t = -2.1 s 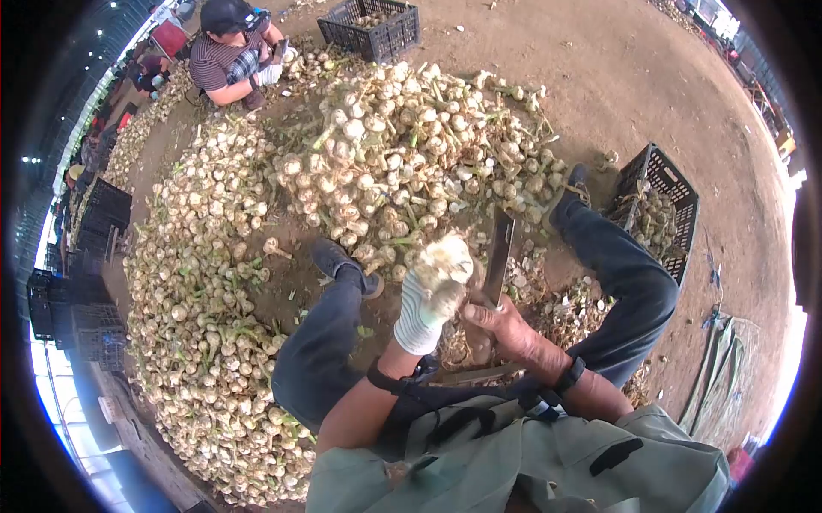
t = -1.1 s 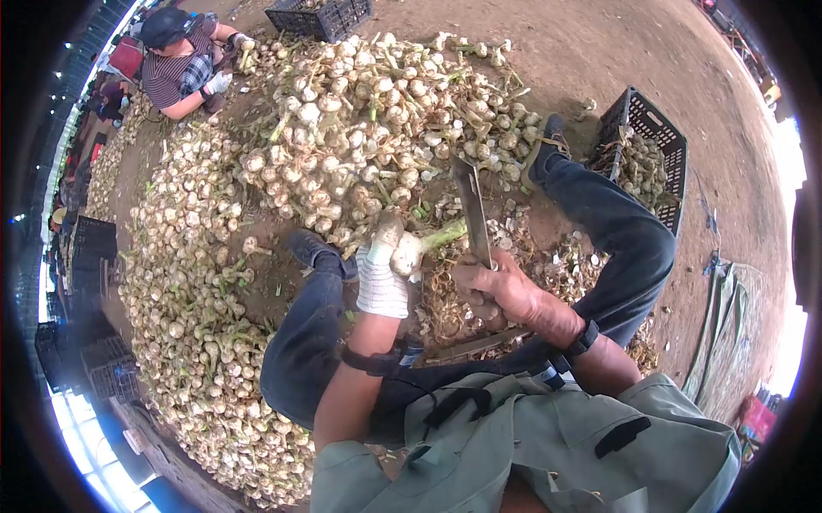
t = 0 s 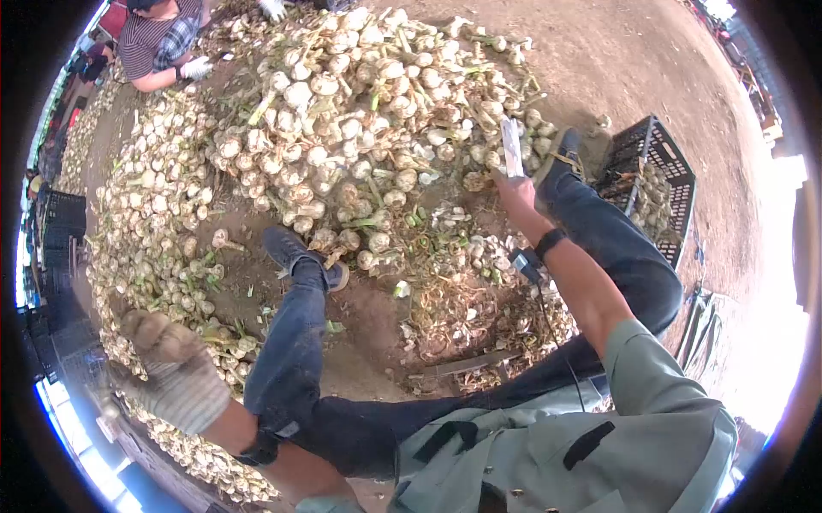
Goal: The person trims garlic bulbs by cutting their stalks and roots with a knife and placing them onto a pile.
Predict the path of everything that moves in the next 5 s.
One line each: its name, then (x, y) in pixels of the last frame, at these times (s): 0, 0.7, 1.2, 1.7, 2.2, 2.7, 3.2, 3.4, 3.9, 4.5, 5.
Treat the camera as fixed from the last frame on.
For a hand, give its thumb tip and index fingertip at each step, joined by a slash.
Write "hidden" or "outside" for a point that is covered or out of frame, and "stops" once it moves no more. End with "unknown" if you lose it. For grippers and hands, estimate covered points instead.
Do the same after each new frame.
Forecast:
cleaver knife: (512, 151) (494, 144) (533, 198) (470, 321) (434, 362) (495, 311) (504, 297) (504, 278) (523, 254) (498, 316) (599, 298)
garlic bulb with dry stalk: (474, 181) (474, 181) (463, 183) (414, 308) (437, 307) (442, 329) (418, 301) (408, 289) (406, 318) (354, 304) (125, 355)
left hand: (117, 364)/(121, 306) (198, 272)/(248, 234) (402, 247)/(397, 231) (455, 336)/(453, 310) (449, 347)/(452, 326) (476, 356)/(467, 328) (444, 323)/(437, 298) (415, 307)/(419, 278) (465, 318)/(463, 311) (360, 292)/(374, 266) (111, 390)/(110, 349)
right hand: (495, 175)/(505, 189) (487, 169)/(502, 178) (486, 228)/(480, 234) (487, 358)/(494, 341) (479, 386)/(493, 366) (509, 349)/(508, 338) (491, 341)/(488, 334) (456, 345)/(452, 333) (492, 323)/(500, 296) (494, 353)/(496, 356) (577, 326)/(573, 335)

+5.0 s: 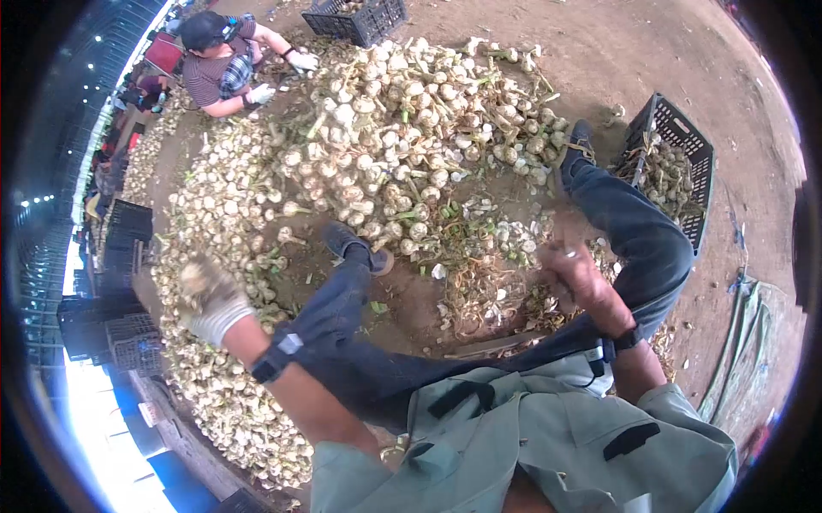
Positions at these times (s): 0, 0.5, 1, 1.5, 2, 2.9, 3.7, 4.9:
cleaver knife: (565, 224) (648, 243) (632, 216) (464, 119) (423, 130) (479, 150) (451, 151) (481, 139)
small garlic bulb with short stalk: (285, 235) (285, 235) (285, 235) (285, 235) (253, 241) hidden hidden hidden
left hand: (178, 295)/(187, 268) (228, 395)/(228, 378) (265, 303)/(277, 297) (293, 248)/(288, 261) (259, 228)/(268, 239) (300, 190)/(297, 190) (360, 186)/(362, 194) (319, 156)/(313, 157)
right hand: (546, 248)/(550, 263) (628, 263)/(625, 287) (607, 246)/(611, 266) (462, 160)/(478, 167) (417, 149)/(434, 153) (477, 178)/(479, 180) (447, 181)/(455, 186) (471, 171)/(475, 172)

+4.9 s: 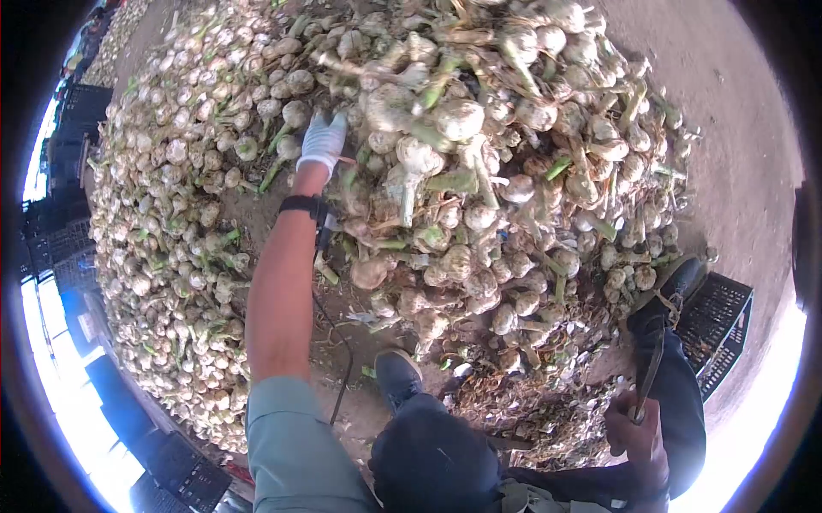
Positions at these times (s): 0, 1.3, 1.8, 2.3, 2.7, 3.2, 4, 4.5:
cleaver knife: (650, 372) (613, 412) (603, 398) (607, 358) (610, 343) (605, 331) (602, 345) (611, 357)
left hand: (340, 116)/(330, 107) (421, 285)/(405, 249) (395, 226)/(362, 205) (277, 118)/(246, 113) (287, 102)/(276, 103) (316, 70)/(286, 64) (316, 95)/(290, 88) (366, 164)/(342, 145)
right hand: (611, 416)/(612, 415) (563, 454)/(564, 448) (556, 442)/(560, 439) (568, 405)/(571, 409) (581, 385)/(581, 392) (577, 379)/(581, 392) (575, 387)/(577, 397) (577, 402)/(579, 405)

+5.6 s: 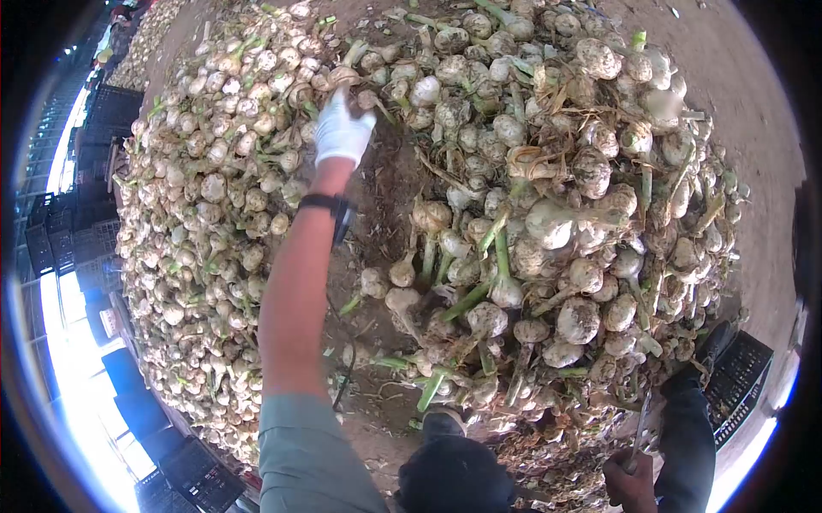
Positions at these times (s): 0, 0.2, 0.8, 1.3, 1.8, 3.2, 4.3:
cleaver knife: (640, 430) (641, 430) (649, 441) (639, 476) (618, 483) (619, 496) outside
left hand: (369, 110)/(347, 85) (391, 111)/(362, 89) (454, 209)/(448, 170) (455, 201)/(445, 187) (473, 275)/(442, 251) (451, 378)/(440, 366) unknown
right hand: (607, 464)/(610, 463) (608, 464)/(609, 467) (615, 475)/(615, 476) (605, 510)/(606, 508) (594, 511)/(599, 505) outside/(611, 509) outside

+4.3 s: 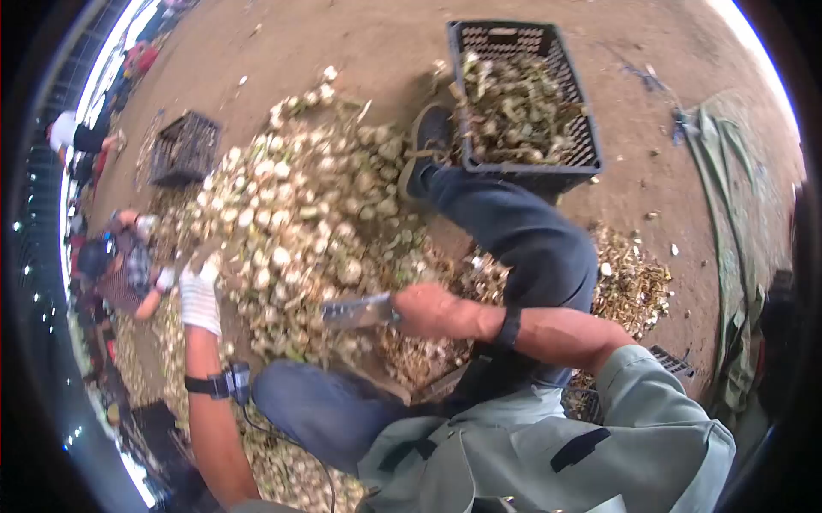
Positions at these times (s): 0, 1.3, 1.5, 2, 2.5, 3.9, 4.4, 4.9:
cleaver knife: (360, 312) (303, 308) (313, 305) (320, 329) (241, 383) (310, 431) (312, 401) (341, 393)
large round garlic bulb: hidden (298, 376) (298, 376) (332, 376) (260, 387) (299, 409) (287, 417) (289, 424)
left hand: (209, 246)/(216, 235) (260, 372)/(258, 376) (307, 374)/(310, 382) (348, 380)/(344, 381) (290, 407)/(278, 392) (327, 423)/(311, 395) (316, 421)/(291, 395) (317, 434)/(307, 404)
right hand: (404, 317)/(411, 311) (321, 342)/(343, 334) (327, 339)/(346, 330) (336, 355)/(353, 345) (264, 414)/(297, 406) (327, 439)/(333, 422) (330, 420)/(335, 409) (353, 402)/(363, 394)

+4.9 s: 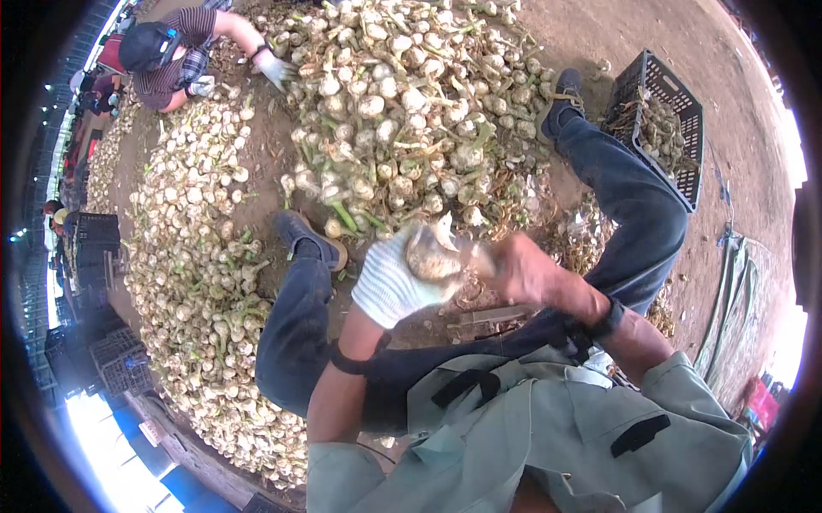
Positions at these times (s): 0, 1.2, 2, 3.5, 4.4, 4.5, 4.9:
cleaver knife: (473, 254) hidden (514, 169) (524, 158) (517, 166) stops
large round garlic bulb: (434, 253) (238, 251) hidden hidden hidden hidden hidden
left hand: (465, 285)/(449, 241) (205, 259)/(227, 217) (362, 231)/(359, 234) (364, 187)/(373, 196) (452, 115)/(432, 111) (386, 169)/(372, 169) (396, 229)/(377, 230)
right hand: (490, 269)/(501, 266) (486, 292)/(465, 298) (521, 218)/(507, 201) (517, 181)/(526, 207) (550, 194)/(536, 206) (538, 195)/(529, 209) (511, 197)/(513, 218)

